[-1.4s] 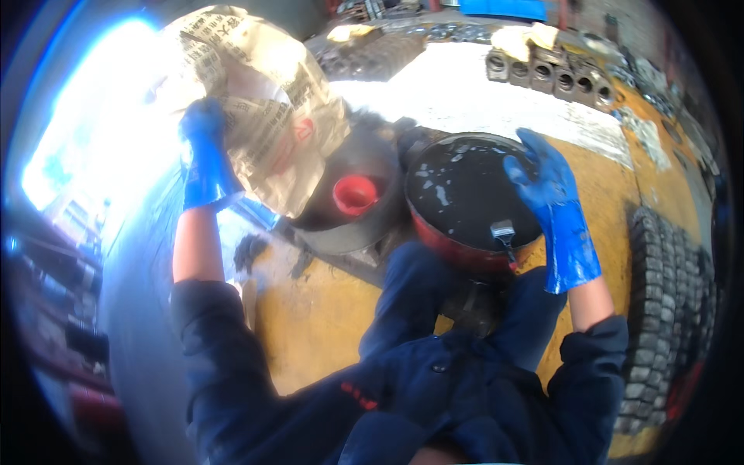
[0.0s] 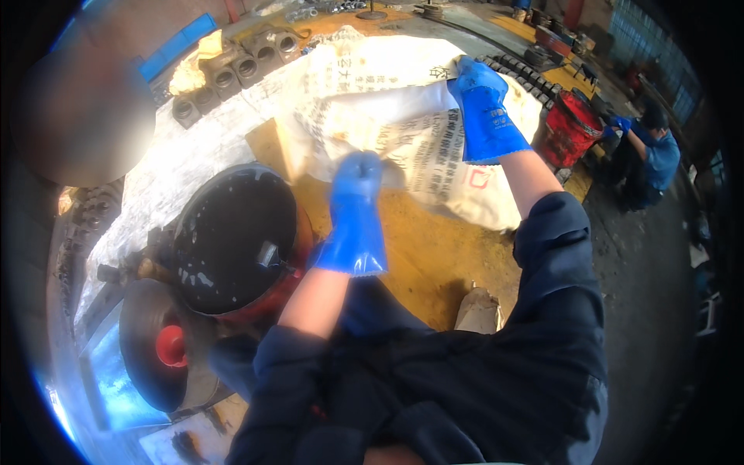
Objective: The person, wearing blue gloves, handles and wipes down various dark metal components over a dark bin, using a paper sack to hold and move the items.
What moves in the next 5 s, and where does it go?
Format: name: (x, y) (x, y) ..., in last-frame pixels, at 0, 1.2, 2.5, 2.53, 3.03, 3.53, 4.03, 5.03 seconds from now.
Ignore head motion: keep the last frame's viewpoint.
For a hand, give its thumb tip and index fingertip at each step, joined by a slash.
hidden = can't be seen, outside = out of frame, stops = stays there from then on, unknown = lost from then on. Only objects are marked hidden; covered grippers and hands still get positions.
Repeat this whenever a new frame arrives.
printed paper sack: (409, 122) (404, 128) (388, 4) (389, 7) (448, 101) (459, 118) (453, 106) (422, 109)
left hand: (371, 162)/(374, 162) (423, 173)/(416, 145) (366, 62)/(371, 49) (366, 68)/(370, 57) (428, 147)/(429, 131) (425, 171)/(427, 181) (361, 150)/(353, 153) (282, 119)/(280, 115)
right hand: (451, 71)/(459, 68) (435, 95)/(437, 84) outside (481, 3)/outside (480, 51)/(482, 42) (497, 77)/(501, 70) (523, 80)/(535, 60) (516, 192)/(514, 190)

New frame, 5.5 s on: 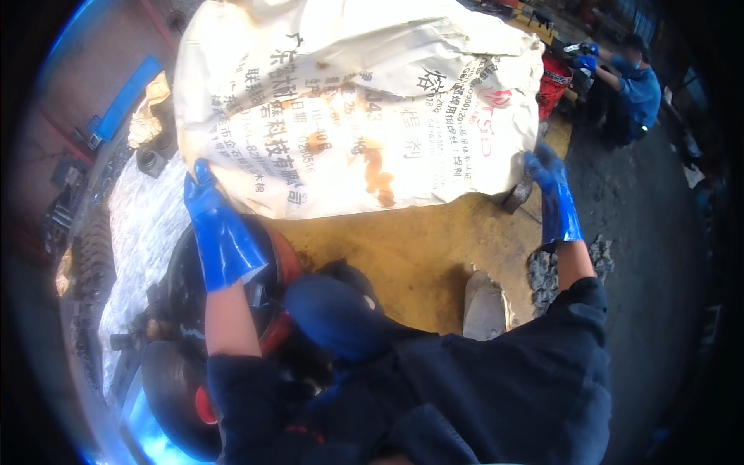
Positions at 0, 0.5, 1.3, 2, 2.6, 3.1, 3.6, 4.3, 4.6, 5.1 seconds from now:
printed paper sack: (358, 110) (354, 103) (391, 123) (384, 180) (406, 170) (411, 187) (388, 139) (331, 76) (340, 111) (345, 135)
left hand: (196, 168)/(195, 171) (201, 162)/(205, 157) (344, 160)/(350, 171) (348, 198)/(349, 191) (361, 189)/(350, 167) (382, 200)/(385, 190) (389, 202)/(387, 185) (324, 153)/(330, 125) (320, 167)/(328, 145) (327, 166)/(330, 151)
right hand: (521, 154)/(528, 142) (496, 82)/(492, 29) (455, 94)/(455, 86) (401, 162)/(401, 161) (444, 147)/(445, 137) (441, 146)/(445, 141) (403, 93)/(402, 82) (421, 62)/(409, 28) (406, 98)/(400, 64) (439, 155)/(388, 190)

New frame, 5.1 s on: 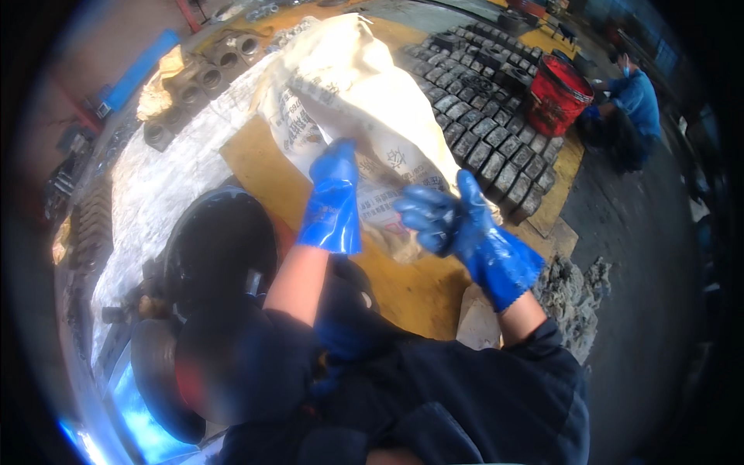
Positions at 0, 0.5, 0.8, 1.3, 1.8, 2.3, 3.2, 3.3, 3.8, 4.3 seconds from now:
printed paper sack: (366, 128) (383, 139) (377, 153) (383, 138) (387, 135) (366, 151) (324, 45) (327, 16) outside outside
left hand: (344, 157)/(349, 143) (357, 178)/(373, 160) (365, 187)/(374, 173) (392, 193)/(395, 191) (373, 202)/(399, 222) (357, 185)/(388, 210) (316, 114)/(326, 105) (312, 91)/(318, 80) (285, 42)/(295, 38) outside
right hand: (467, 165)/(408, 193) (465, 169)/(406, 184) (456, 151)/(436, 147) (373, 105)/(375, 90) (376, 116)/(378, 97) (367, 126)/(363, 105) (420, 43)/(418, 5) (434, 22)/outside outside (601, 7)/outside

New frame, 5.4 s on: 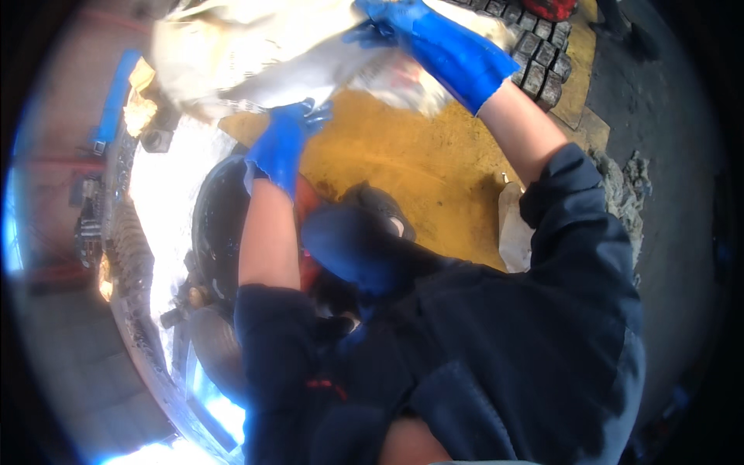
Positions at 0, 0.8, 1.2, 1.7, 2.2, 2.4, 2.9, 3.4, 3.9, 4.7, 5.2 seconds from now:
printed paper sack: (320, 52) (354, 127) (358, 124) (402, 93) (375, 110) (365, 140) (340, 157) (331, 152) (328, 147) stops
brush with red-tipped handle: (302, 255) (302, 255) (302, 255) (302, 255) (302, 255) (302, 255) (302, 255) (302, 255) (283, 249) (251, 241) (258, 243)
left hand: (311, 102)/(318, 101) (344, 153)/(346, 149) (345, 148)/(347, 142) (274, 165)/(249, 163) (297, 184)/(274, 176) (298, 181)/(275, 175) (295, 180)/(272, 173) (290, 177)/(275, 176) (238, 254)/(243, 257) (214, 254)/(203, 261) (201, 236)/(201, 238)
right hand: (371, 0)/(356, 8) (382, 97)/(379, 100) (361, 144)/(361, 134) (383, 83)/(387, 79) (367, 86)/(368, 87) (354, 111)/(356, 111) (330, 138)/(333, 136) (310, 121)/(308, 120) (295, 246)/(292, 243) (255, 245)/(262, 238) (258, 247)/(261, 241)

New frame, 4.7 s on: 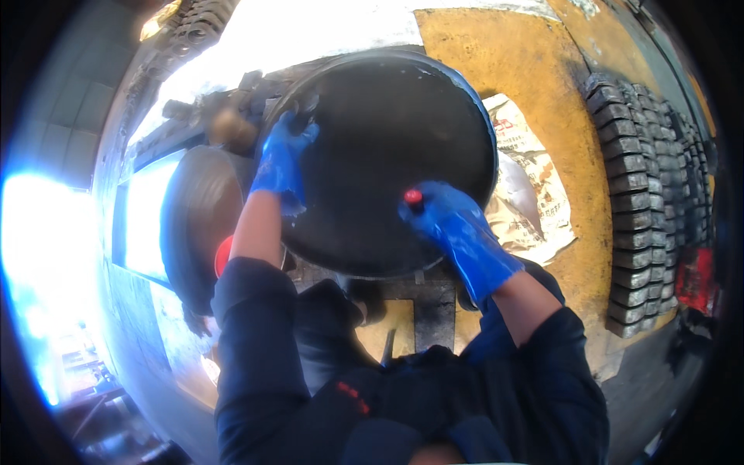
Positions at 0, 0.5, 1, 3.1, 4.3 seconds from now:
brush with red-tipped handle: (413, 203) (417, 213) (400, 214) (400, 197) (397, 196)
dark cylindrical metal part: (300, 121) (311, 118) (298, 123) (309, 162) (298, 166)
left hand: (315, 128)/(289, 114) (321, 92)/(313, 90) (327, 100)/(308, 100) (318, 137)/(316, 122) (305, 146)/(305, 133)
right hand: (408, 208)/(416, 205) (409, 215)/(415, 209) (404, 217)/(407, 207) (399, 209)/(404, 202) (392, 201)/(393, 194)

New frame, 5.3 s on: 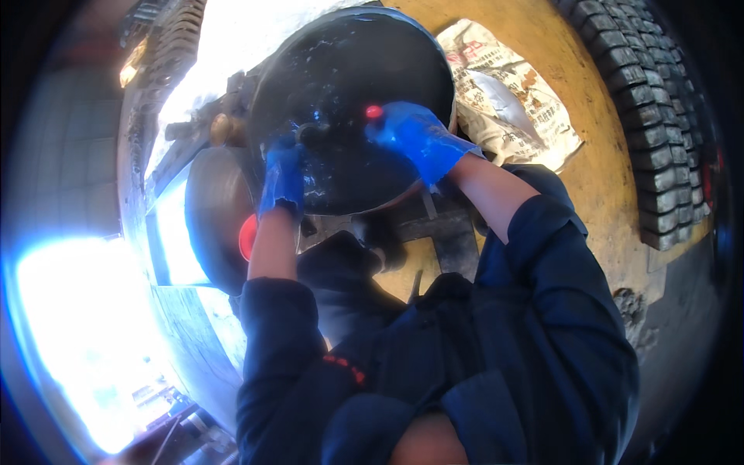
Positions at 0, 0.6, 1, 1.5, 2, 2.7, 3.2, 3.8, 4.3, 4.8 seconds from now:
brush with red-tipped handle: (374, 116) (375, 106) (348, 134) (362, 143) (376, 102) (352, 112) (355, 116) (348, 108) (340, 146) (335, 168)
dark cylindrical metal part: (310, 137) (342, 150) (344, 163) (346, 154) (346, 145) (329, 152) (335, 148) (323, 136) (340, 67) (413, 32)
left hand: (299, 143)/(301, 134) (334, 155)/(338, 148) (340, 158)/(344, 153) (336, 148)/(342, 143) (326, 143)/(337, 140) (296, 144)/(323, 134) (304, 137)/(331, 129) (322, 139)/(320, 125) (350, 64)/(353, 56) (424, 33)/(430, 26)
right hand: (369, 132)/(380, 126) (356, 115)/(373, 119) (336, 143)/(346, 140) (360, 158)/(368, 154) (361, 101)/(364, 107) (325, 136)/(335, 142) (332, 136)/(337, 133) (346, 117)/(357, 113) (359, 144)/(360, 138) (360, 156)/(355, 145)

